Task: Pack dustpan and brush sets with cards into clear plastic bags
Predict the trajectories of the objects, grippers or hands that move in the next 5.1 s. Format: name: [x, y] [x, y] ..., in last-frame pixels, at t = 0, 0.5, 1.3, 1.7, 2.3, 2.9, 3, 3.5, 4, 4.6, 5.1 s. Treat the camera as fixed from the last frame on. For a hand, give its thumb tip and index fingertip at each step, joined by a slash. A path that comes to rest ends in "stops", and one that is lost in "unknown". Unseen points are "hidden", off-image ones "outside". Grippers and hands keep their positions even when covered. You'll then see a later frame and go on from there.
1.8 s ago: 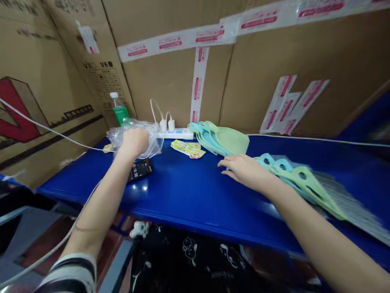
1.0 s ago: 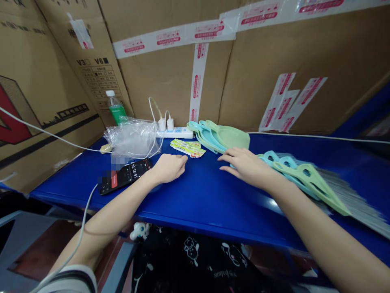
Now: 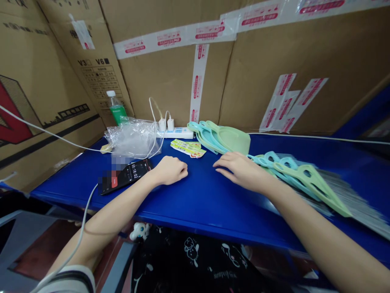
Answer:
light green dustpan: [232, 138] [232, 138] [232, 138] [232, 138] [232, 138] [226, 133] [227, 133] [211, 132] [199, 167] [204, 186] [207, 191]
light green hand brush: [327, 189] [327, 189] [327, 189] [327, 189] [327, 189] [327, 189] [327, 189] [327, 189] [327, 189] [328, 188] [315, 168]
left hand: [185, 170]/[179, 176] [184, 169]/[178, 176] [184, 168]/[178, 175] [183, 167]/[177, 174] [182, 163]/[184, 164] [180, 162]/[182, 163] [180, 162]/[182, 163] [169, 144]/[175, 143] [181, 160]/[183, 156] [184, 166]/[191, 166] [183, 170]/[194, 168]
right hand: [216, 167]/[212, 171] [217, 167]/[213, 171] [217, 167]/[213, 171] [221, 163]/[215, 167] [237, 146]/[231, 149] [225, 147]/[225, 150] [226, 145]/[225, 150] [209, 152]/[208, 155] [196, 193]/[188, 194] [276, 166]/[273, 165] [260, 156]/[249, 152]

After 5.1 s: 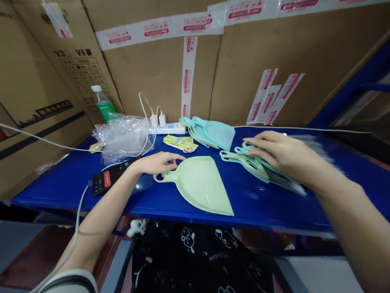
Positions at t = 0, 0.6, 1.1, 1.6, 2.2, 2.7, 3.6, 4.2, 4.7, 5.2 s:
light green dustpan: [200, 183] [202, 194] [203, 192] [202, 192] [202, 192] [198, 188] [199, 187] stops
light green hand brush: [292, 155] [210, 179] [205, 190] [202, 189] [201, 189] [197, 186] stops
yellow-green printed card: hidden hidden hidden hidden hidden hidden [187, 155] [212, 187] [214, 189] [214, 189]
left hand: [176, 165]/[187, 162] [176, 167]/[188, 170] [187, 173]/[187, 177] [187, 177]/[186, 177] [186, 180]/[187, 176] [185, 181]/[184, 175] [184, 179]/[189, 171] [186, 178]/[192, 170] [185, 178]/[192, 169] [184, 180]/[191, 173]
right hand: [247, 147]/[237, 144] [169, 184]/[171, 177] [191, 181]/[182, 172] [185, 194]/[178, 164] [183, 190]/[175, 166] [191, 153]/[184, 152] [201, 156]/[204, 165] [209, 194]/[196, 161] [213, 194]/[199, 163] [216, 157]/[208, 159]

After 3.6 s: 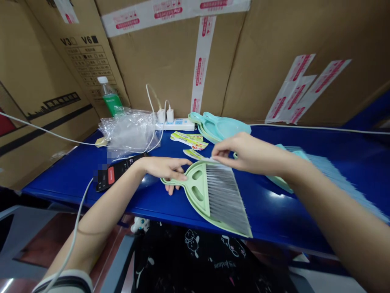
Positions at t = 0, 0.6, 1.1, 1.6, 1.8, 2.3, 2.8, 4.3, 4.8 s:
light green dustpan: [211, 194] [212, 192] [211, 192] [211, 192] [210, 193] [213, 192] [212, 187] [216, 184] [230, 168]
light green hand brush: [208, 191] [208, 189] [208, 188] [207, 189] [206, 190] [210, 189] [208, 182] [213, 181] [227, 165]
yellow-green printed card: [197, 155] [223, 192] [226, 194] [227, 195] [226, 196] [229, 195] [227, 186] [232, 183] [250, 168]
clear plastic bag: hidden hidden hidden hidden hidden hidden hidden [130, 135] [112, 125]
left hand: [193, 182]/[198, 172] [195, 181]/[201, 171] [194, 181]/[201, 171] [193, 183]/[200, 174] [192, 183]/[200, 174] [194, 178]/[204, 168] [193, 172]/[203, 165] [135, 137]/[139, 132] [134, 137]/[136, 136]
right hand: [214, 157]/[217, 167] [220, 200]/[206, 161] [225, 201]/[209, 164] [229, 158]/[219, 160] [238, 159]/[223, 161] [235, 159]/[220, 159] [213, 152]/[215, 161] [220, 148]/[225, 159] [240, 132]/[247, 144]

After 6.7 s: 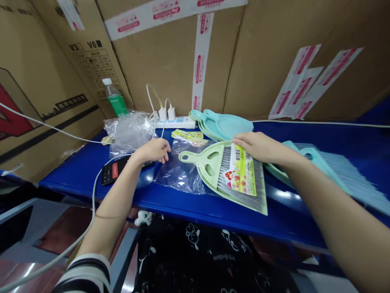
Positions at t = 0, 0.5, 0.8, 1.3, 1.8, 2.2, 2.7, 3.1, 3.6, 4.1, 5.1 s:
light green dustpan: [221, 171] [211, 173] [210, 173] [201, 170] [195, 163] [199, 159] [195, 158] stops
light green hand brush: [218, 168] [208, 169] [207, 169] [198, 166] [192, 159] [196, 156] [192, 156] stops
yellow-green printed card: [241, 170] [220, 171] [220, 172] [211, 170] [204, 161] [208, 159] [205, 159] [204, 157] [203, 155] [204, 157] [208, 159]
clear plastic bag: [183, 168] [180, 169] [179, 170] [178, 168] [175, 163] [177, 162] [176, 161] [176, 161] [178, 160] [178, 161] [182, 162]
left hand: [163, 153]/[170, 155] [173, 157]/[175, 151] [174, 156]/[174, 154] [168, 152]/[168, 161] [159, 155]/[161, 160] [161, 147]/[164, 156] [158, 151]/[162, 155] [156, 151]/[160, 155] [155, 150]/[159, 153] [156, 148]/[159, 149] [163, 144]/[163, 145]
right hand: [232, 141]/[237, 150] [222, 145]/[221, 153] [219, 145]/[219, 155] [217, 144]/[210, 146] [208, 150]/[219, 131] [211, 158]/[221, 132] [210, 149]/[221, 131] [213, 153]/[221, 133] [213, 150]/[222, 131] [211, 157]/[217, 131] [206, 161]/[206, 152]

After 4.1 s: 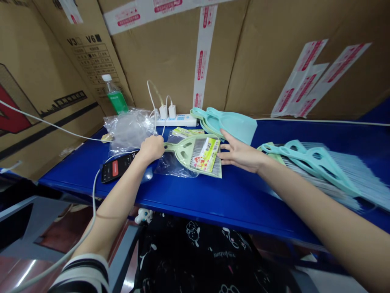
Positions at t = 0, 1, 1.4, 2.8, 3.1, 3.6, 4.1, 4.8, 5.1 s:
light green dustpan: [194, 154] [195, 154] [194, 147] [185, 151] [184, 153] [184, 152] [183, 152] [185, 153] [186, 154]
light green hand brush: [191, 152] [193, 152] [192, 144] [182, 149] [180, 152] [181, 151] [180, 152] [181, 154] [182, 154]
yellow-green printed card: [205, 155] [209, 157] [211, 155] [202, 151] [199, 149] [199, 150] [198, 152] stops
clear plastic bag: [179, 159] [183, 160] [191, 155] [187, 161] [186, 164] [190, 160] stops
left hand: [157, 146]/[159, 146] [164, 141]/[164, 143] [198, 166]/[211, 171] [220, 187]/[214, 184] [223, 186]/[220, 182] [218, 184]/[215, 187] [220, 187]/[214, 187] [212, 191]/[213, 192] [213, 187]/[216, 190]
right hand: [212, 154]/[218, 129] [208, 159]/[207, 150] [208, 154]/[201, 148] [210, 158]/[207, 137] [208, 161]/[206, 138] [209, 160]/[204, 138] [208, 162]/[203, 141] [210, 164]/[200, 143] [211, 165]/[201, 144]

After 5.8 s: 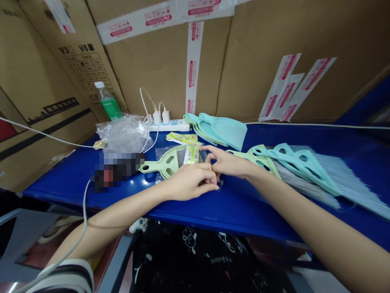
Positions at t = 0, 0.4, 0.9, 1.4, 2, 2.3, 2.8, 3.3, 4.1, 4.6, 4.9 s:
light green dustpan: [180, 160] [190, 175] [194, 172] [193, 174] [190, 176] [190, 177] [189, 176] [192, 171] [197, 171] [198, 167] [197, 167]
light green hand brush: [177, 161] [186, 173] [189, 170] [190, 171] [187, 172] [187, 173] [186, 173] [189, 167] [196, 166] stops
yellow-green printed card: [191, 156] [197, 173] [204, 171] [205, 173] [203, 175] [203, 176] [203, 177] [201, 178] [201, 178] [206, 178] [205, 179]
clear plastic bag: [186, 168] [194, 176] [204, 179] [205, 182] [203, 185] [202, 185] [201, 187] [199, 186] [203, 185] [204, 184] [202, 176]
left hand: [217, 187]/[214, 191] [197, 162]/[202, 163] [164, 156]/[161, 163] [155, 160]/[167, 163] [154, 160]/[166, 164] [154, 160]/[166, 163] [157, 155]/[167, 157] [166, 150]/[178, 145] [185, 155]/[186, 151] [194, 212]/[195, 191] [175, 200]/[189, 202]
right hand: [211, 174]/[194, 150] [213, 174]/[200, 155] [225, 177]/[222, 176] [223, 179]/[221, 170] [218, 165]/[212, 162] [218, 167]/[206, 159] [222, 168]/[215, 168] [229, 168]/[225, 175] [228, 179]/[230, 175] [229, 193]/[229, 179] [221, 185]/[231, 181]

